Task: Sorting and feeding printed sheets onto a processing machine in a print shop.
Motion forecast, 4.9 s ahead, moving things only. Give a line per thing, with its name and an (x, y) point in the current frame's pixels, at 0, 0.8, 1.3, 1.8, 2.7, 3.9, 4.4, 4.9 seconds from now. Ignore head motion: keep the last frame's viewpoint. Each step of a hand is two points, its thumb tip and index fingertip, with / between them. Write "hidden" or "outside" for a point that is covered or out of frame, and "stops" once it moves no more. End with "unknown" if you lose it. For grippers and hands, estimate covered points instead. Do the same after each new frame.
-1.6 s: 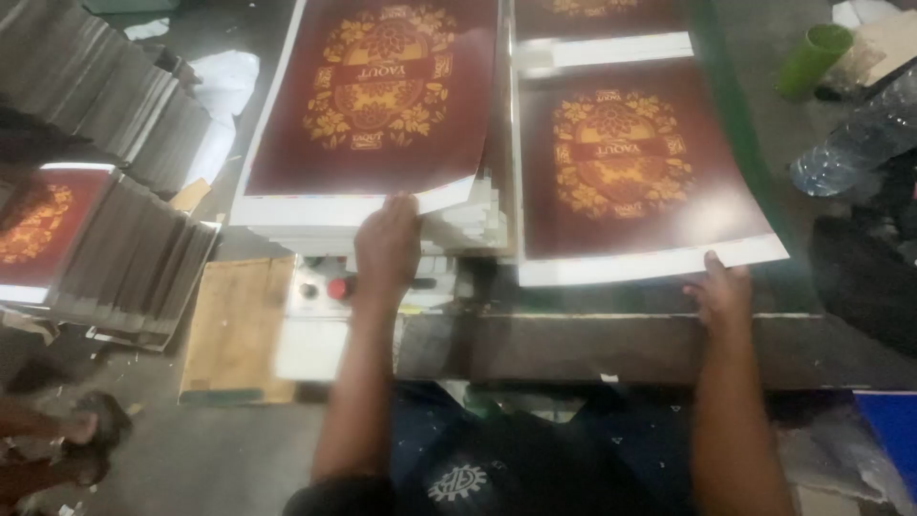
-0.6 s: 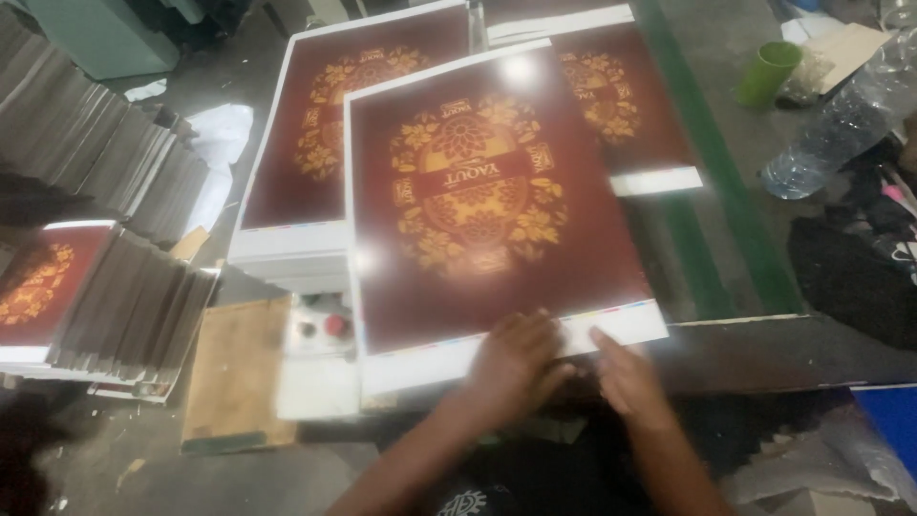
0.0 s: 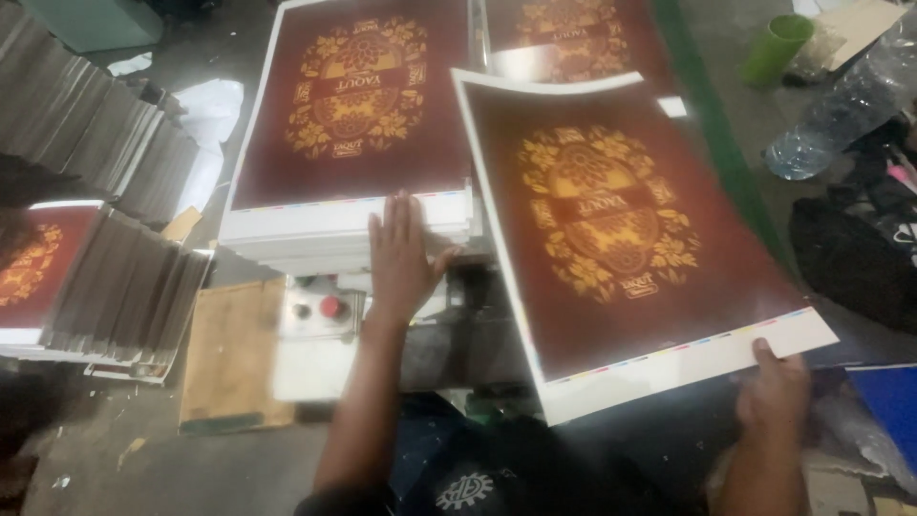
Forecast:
red and gold printed sheet: (608, 218) (601, 169) (616, 110) (616, 110) (616, 110) hidden hidden hidden
red and gold printed sheet: (358, 92) (359, 93) (389, 128) (488, 178) (630, 244) (562, 49) stops
red and gold printed sheet: hidden hidden (262, 120) (262, 120) (352, 104) (385, 199) (531, 220) (624, 234)
red and gold printed sheet: hidden hidden hidden hidden hidden (262, 126) (262, 126) (358, 98)
left hand: (458, 249)/(412, 197) (431, 224)/(416, 211) (473, 243)/(463, 237) (560, 335)/(549, 304) (406, 227)/(398, 229) (570, 356)/(566, 324) (424, 222)/(405, 193) (400, 235)/(392, 205)
right hand: (758, 341)/(763, 329) (707, 263)/(703, 266) (623, 301)/(618, 286) (629, 314)/(615, 315) (783, 373)/(791, 355) unknown

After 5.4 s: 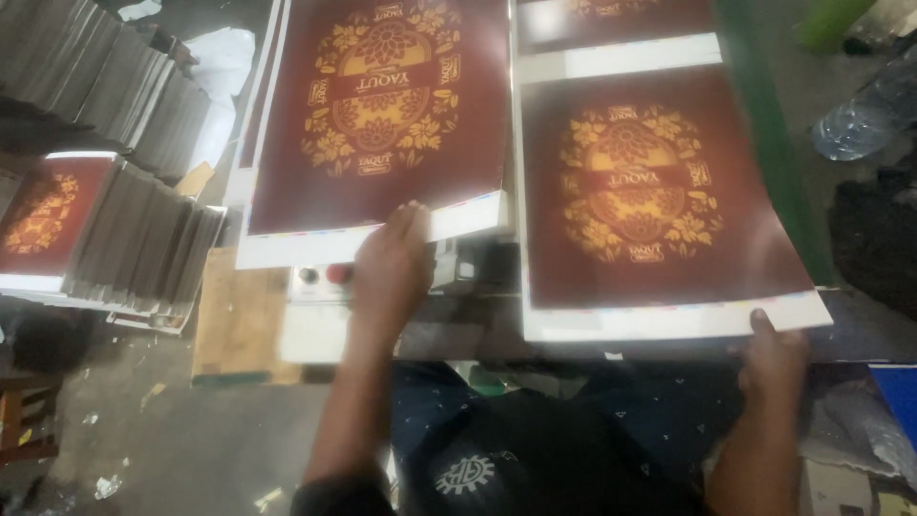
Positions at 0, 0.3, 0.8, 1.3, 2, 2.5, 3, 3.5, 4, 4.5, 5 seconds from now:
red and gold printed sheet: (639, 188) (641, 163) (629, 14) (629, 14) (629, 14) (629, 14) hidden hidden hidden hidden hidden
red and gold printed sheet: (381, 90) (379, 92) (405, 128) (556, 135) (667, 213) (657, 192) (631, 146) (631, 146) (631, 146) (631, 146) hidden
red and gold printed sheet: hidden hidden (274, 77) (274, 77) (378, 50) (409, 76) (404, 107) (472, 134) (632, 171) (630, 201) (619, 186)
left hand: (422, 235)/(420, 214) (411, 236)/(412, 211) (451, 256)/(457, 241) (522, 261)/(514, 225) (396, 187)/(399, 179) (455, 224)/(443, 216) (470, 251)/(464, 234) (535, 285)/(525, 259) (290, 243)/(271, 242) (302, 241)/(292, 241) (352, 201)/(300, 182)
right hand: (757, 314)/(760, 313) (748, 276)/(751, 271) (667, 283)/(667, 270) (677, 310)/(669, 305) (781, 364)/(785, 357) (746, 336)/(746, 337) (710, 310)/(711, 295) (656, 284)/(643, 291) (784, 280)/(772, 292) (792, 362)/(786, 354) (750, 343)/(759, 329)

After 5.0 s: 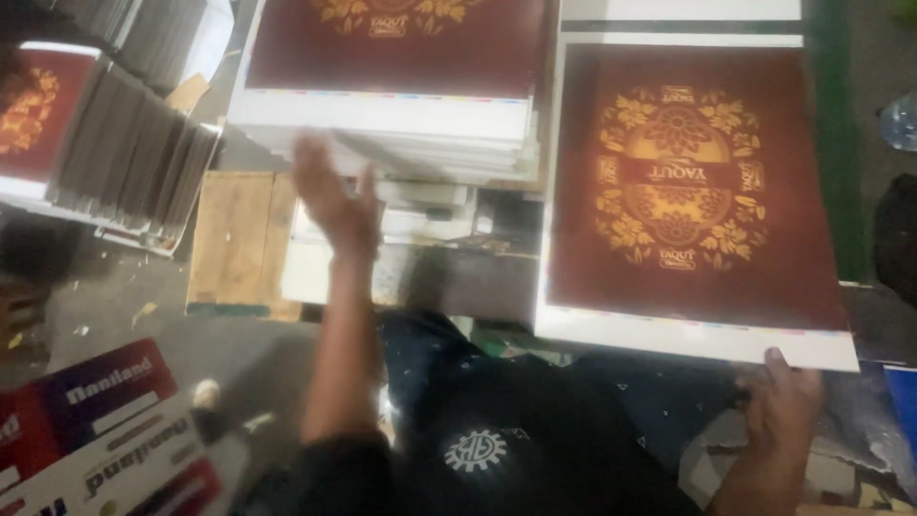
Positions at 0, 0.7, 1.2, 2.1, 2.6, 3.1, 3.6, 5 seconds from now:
red and gold printed sheet: (679, 179) outside outside outside outside hidden hidden hidden
red and gold printed sheet: (397, 26) (406, 1) (575, 105) (720, 204) (712, 167) (716, 107) stops
red and gold printed sheet: hidden hidden outside outside (438, 17) (424, 25) (576, 107) (693, 156)
red and gold printed sheet: hidden hidden hidden hidden hidden hidden (377, 38) (445, 36)
left hand: (369, 165)/(315, 140) (431, 158)/(426, 135) (629, 318)/(626, 290) (462, 180)/(448, 148) (476, 213)/(462, 193) (440, 177)/(447, 164) (612, 316)/(615, 277) (449, 188)/(453, 185)
right hand: (773, 350)/(782, 336) (760, 296)/(760, 285) (657, 296)/(643, 287) (797, 372)/(799, 364) (780, 314)/(786, 303) (740, 290)/(740, 282) (684, 294)/(672, 279) (787, 300)/(790, 291)

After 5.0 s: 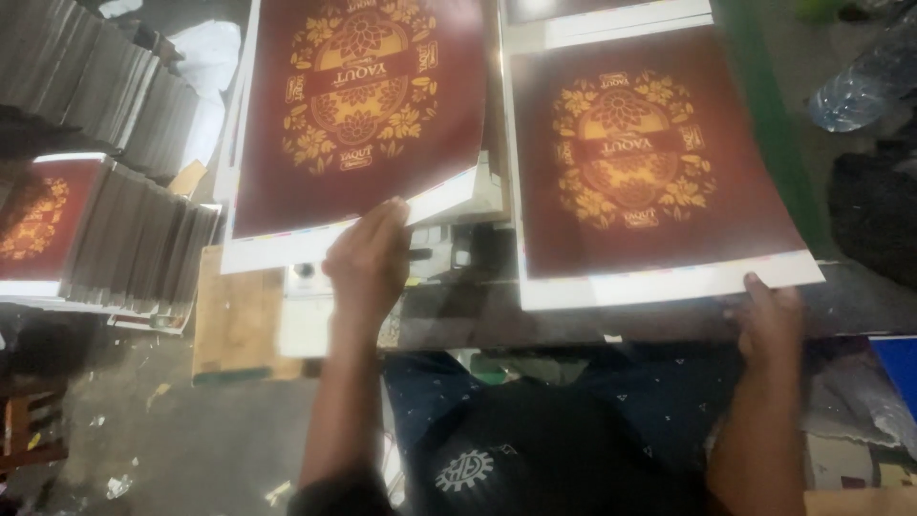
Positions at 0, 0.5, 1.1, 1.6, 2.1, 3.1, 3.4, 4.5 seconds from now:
red and gold printed sheet: (632, 155) (616, 4) (616, 4) (616, 4) (616, 4) hidden hidden hidden
red and gold printed sheet: (361, 83) (413, 107) (532, 137) (645, 181) (660, 195) (651, 57) stops
red and gold printed sheet: hidden (345, 32) (345, 32) (345, 32) (371, 46) (446, 99) (488, 124) (657, 184)
red and gold printed sheet: hidden hidden hidden hidden hidden (302, 56) (302, 56) (383, 59)
left hand: (400, 214)/(403, 210) (491, 263)/(482, 247) (468, 228)/(466, 219) (443, 216)/(406, 173) (394, 195)/(400, 185) (528, 280)/(526, 264) (567, 297)/(560, 272) (404, 192)/(410, 205)
right hand: (753, 279)/(756, 269) (665, 288)/(662, 270) (682, 287)/(682, 279) (781, 335)/(787, 322) (782, 343)/(785, 334) (603, 297)/(593, 276) (629, 280)/(620, 272) (781, 335)/(785, 326)

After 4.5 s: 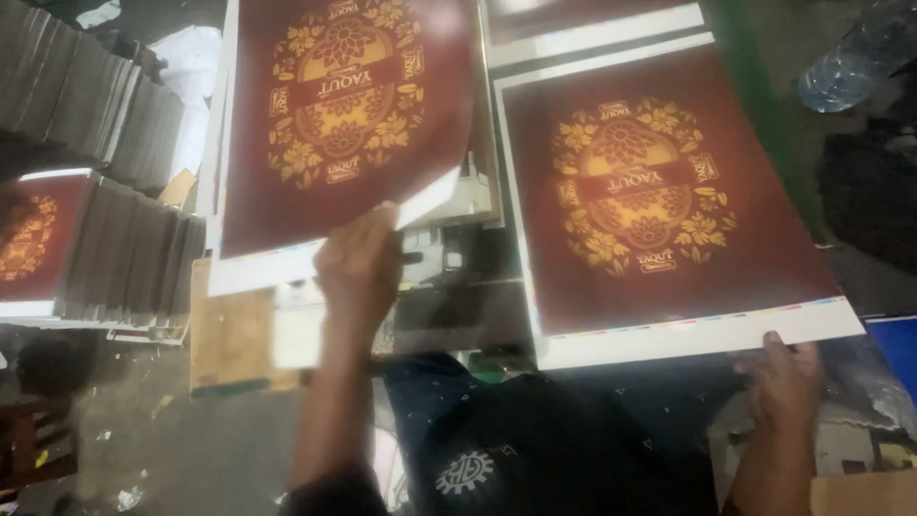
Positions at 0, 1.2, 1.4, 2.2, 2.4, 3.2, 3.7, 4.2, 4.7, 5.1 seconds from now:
red and gold printed sheet: (638, 191) (622, 50) (622, 50) (622, 50) (622, 50) hidden hidden hidden hidden hidden
red and gold printed sheet: (344, 93) (445, 147) (500, 150) (650, 201) (629, 186) outside stops
red and gold printed sheet: hidden (266, 87) (266, 87) (331, 91) (332, 100) (380, 131) (487, 145) (612, 168) (626, 191) (619, 149)
red and gold printed sheet: hidden hidden hidden hidden hidden (312, 42) (312, 42) (312, 42) (312, 42) (338, 69)
left hand: (384, 212)/(391, 224) (571, 326)/(569, 281) (487, 259)/(474, 239) (382, 210)/(385, 205) (383, 219)/(390, 213) (486, 274)/(486, 245) (511, 267)/(505, 249) (430, 226)/(383, 180) (413, 217)/(372, 174) (394, 204)/(379, 191)
right hand: (770, 333)/(773, 323) (606, 287)/(588, 281) (677, 287)/(672, 283) (789, 343)/(792, 333) (766, 324)/(771, 318) (643, 281)/(644, 259) (671, 280)/(665, 271) (764, 318)/(765, 306) (762, 333)/(762, 330) (725, 268)/(731, 258)

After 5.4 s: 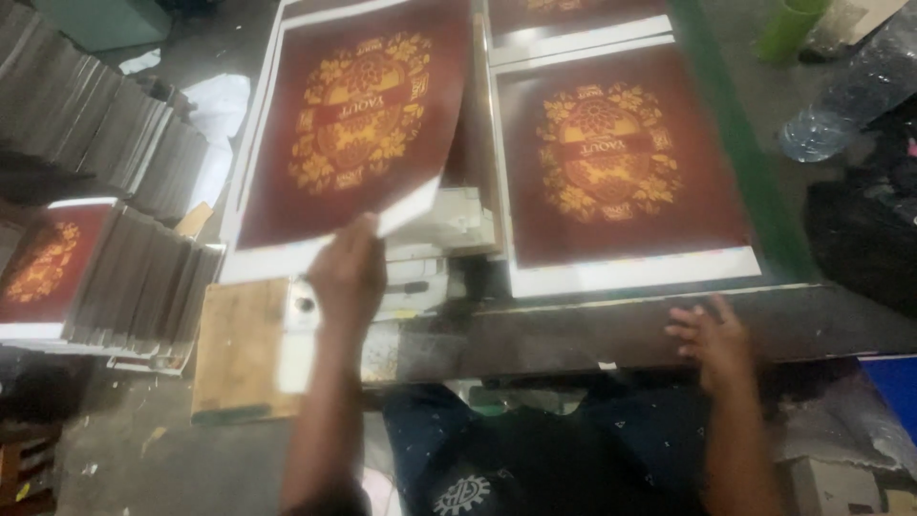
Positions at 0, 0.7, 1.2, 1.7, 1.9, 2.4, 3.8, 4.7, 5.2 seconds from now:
red and gold printed sheet: (358, 116) (502, 170) (624, 199) (620, 218) (609, 200) (566, 39) (566, 39) (566, 39) hidden
red and gold printed sheet: hidden (338, 87) (338, 87) (351, 104) (352, 115) (365, 146) (622, 217) (604, 159) (604, 159)
red and gold printed sheet: hidden hidden hidden hidden hidden (246, 138) (348, 87) (370, 126) (432, 176)
left hand: (379, 234)/(379, 227) (494, 289)/(488, 262) (427, 243)/(396, 198) (383, 211)/(381, 220) (401, 234)/(399, 235) (433, 285)/(433, 274) (415, 226)/(392, 206) (412, 247)/(413, 246) (573, 339)/(559, 314)
right hand: (697, 308)/(713, 295) (650, 315)/(641, 312) (757, 353)/(758, 341) (751, 354)/(748, 352) (734, 326)/(732, 323) (697, 311)/(700, 296) (761, 361)/(769, 346) (714, 281)/(719, 276) (585, 325)/(568, 307)

